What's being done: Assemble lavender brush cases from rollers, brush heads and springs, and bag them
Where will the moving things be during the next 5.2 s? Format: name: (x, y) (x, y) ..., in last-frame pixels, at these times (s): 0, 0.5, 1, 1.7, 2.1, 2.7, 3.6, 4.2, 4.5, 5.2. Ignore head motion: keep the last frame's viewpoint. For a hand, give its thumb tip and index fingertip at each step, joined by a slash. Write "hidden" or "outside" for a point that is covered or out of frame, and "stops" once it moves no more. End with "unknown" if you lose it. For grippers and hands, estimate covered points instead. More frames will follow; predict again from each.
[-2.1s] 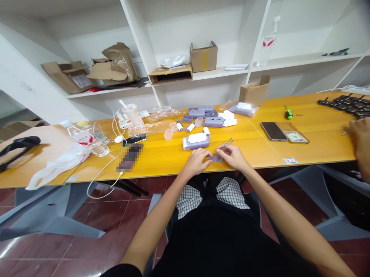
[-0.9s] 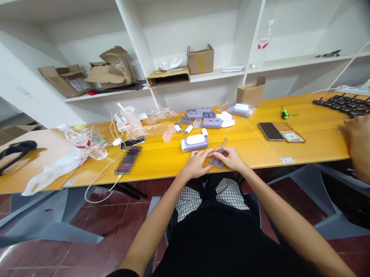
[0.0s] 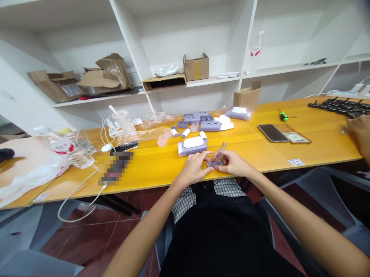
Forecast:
metal coil spring: (220, 152) (231, 164) (226, 158) (229, 156) (230, 154) (230, 157) (228, 151) (220, 151) (225, 151) (225, 158)
left hand: (214, 169)/(214, 155) (213, 170)/(213, 157) (213, 170)/(213, 158) (214, 169)/(213, 161) (215, 171)/(213, 161) (215, 171)/(213, 161) (214, 171)/(214, 162) (215, 170)/(214, 169) (215, 170)/(213, 168) (214, 170)/(211, 168)
right hand: (216, 167)/(214, 162) (215, 167)/(212, 161) (214, 167)/(215, 164) (214, 168)/(213, 163) (216, 167)/(212, 162) (222, 166)/(211, 163) (224, 165)/(216, 162) (221, 167)/(214, 164) (215, 167)/(213, 164) (215, 167)/(214, 163)

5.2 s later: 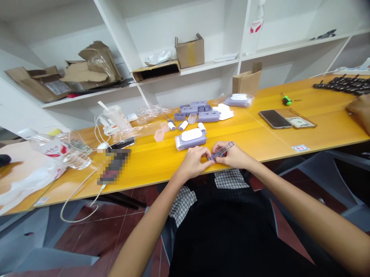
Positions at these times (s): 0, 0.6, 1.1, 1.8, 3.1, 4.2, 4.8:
metal coil spring: (225, 148) (226, 145) (225, 147) (226, 145) (225, 144) (224, 138) (218, 139)
right hand: (215, 159)/(214, 155) (214, 158)/(214, 155) (215, 159)/(213, 155) (216, 158)/(215, 154) (216, 158)/(214, 154) (214, 152)/(213, 154) (221, 154)/(216, 145)

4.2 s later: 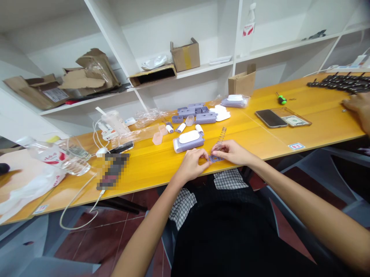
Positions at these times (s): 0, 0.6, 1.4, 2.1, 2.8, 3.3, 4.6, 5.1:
metal coil spring: (221, 139) (215, 141) (212, 143) (208, 147) (204, 154) (199, 152) (192, 161) (194, 160)
left hand: (210, 163)/(208, 161) (209, 160)/(208, 156) (210, 160)/(211, 162) (209, 161)/(210, 163) (209, 161)/(201, 162) (213, 156)/(212, 154) (209, 156)/(202, 158) (208, 156)/(202, 157)
right hand: (211, 154)/(211, 156) (218, 156)/(214, 147) (221, 158)/(215, 153) (221, 159)/(211, 152) (220, 160)/(211, 156) (220, 160)/(210, 157) (212, 160)/(208, 154) (210, 161)/(209, 156)

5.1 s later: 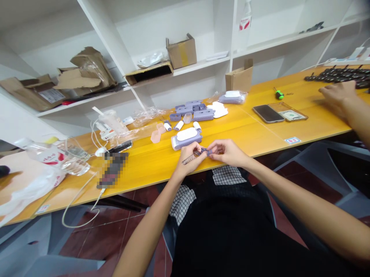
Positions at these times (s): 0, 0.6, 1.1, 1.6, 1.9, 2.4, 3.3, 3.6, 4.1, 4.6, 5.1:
metal coil spring: (191, 157) (192, 153) (192, 154) (191, 154) (192, 155) (195, 154) (194, 148) (193, 149) (193, 150) (198, 151) (202, 152)
left hand: (205, 153)/(200, 154) (207, 154)/(202, 154) (208, 153)/(204, 153) (209, 154)/(205, 149) (209, 153)/(208, 147) (208, 152)/(209, 150) (209, 153)/(207, 150) (209, 154)/(207, 151) (209, 155)/(207, 153) (208, 155)/(209, 154) (208, 157)/(211, 155)

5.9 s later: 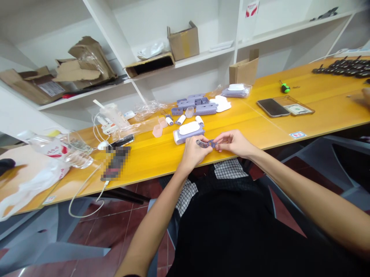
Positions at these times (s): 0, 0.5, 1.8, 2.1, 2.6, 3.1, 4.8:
metal coil spring: (203, 144) (200, 145) (208, 126) stops
left hand: (210, 147)/(211, 144) (212, 145)/(212, 139) (199, 144)/(198, 135) (199, 144)/(198, 136) (199, 145)/(198, 136) (201, 146)/(206, 137) (205, 146)/(203, 145)
right hand: (214, 148)/(214, 144) (212, 146)/(213, 142) (226, 137)/(218, 132) (224, 137)/(222, 129) (224, 137)/(223, 129) (224, 138)/(222, 130) (206, 105)/(211, 102)

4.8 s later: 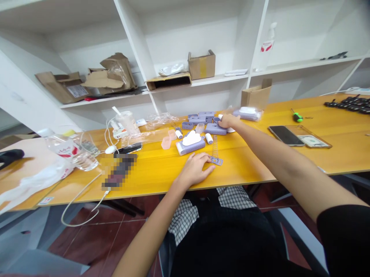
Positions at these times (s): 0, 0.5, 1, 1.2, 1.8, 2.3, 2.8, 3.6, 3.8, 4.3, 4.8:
metal coil spring: (215, 148) (213, 151) (219, 155) (223, 157) (226, 157) (226, 158) (226, 158) (224, 160) (227, 162) (224, 160) (224, 158)
small lavender base plate: (216, 161) (215, 163) (218, 164) (219, 168) stops
hollow lavender case shell: (214, 120) (227, 120) (230, 147) (235, 146) (239, 142) (237, 145) (236, 146) (234, 147) (233, 149) (233, 146) (237, 146)
left hand: (214, 167)/(212, 165) (214, 166)/(210, 165) (213, 163)/(216, 163) (214, 164)/(217, 164) stops
right hand: (218, 123)/(222, 121) (228, 124)/(230, 122) (235, 152)/(231, 140) (238, 150)/(234, 141) (242, 148)/(238, 137) (243, 151)/(234, 141) (240, 153)/(235, 145) (240, 154)/(233, 146) (240, 155)/(234, 150) (238, 154)/(232, 145) (239, 152)/(234, 146)

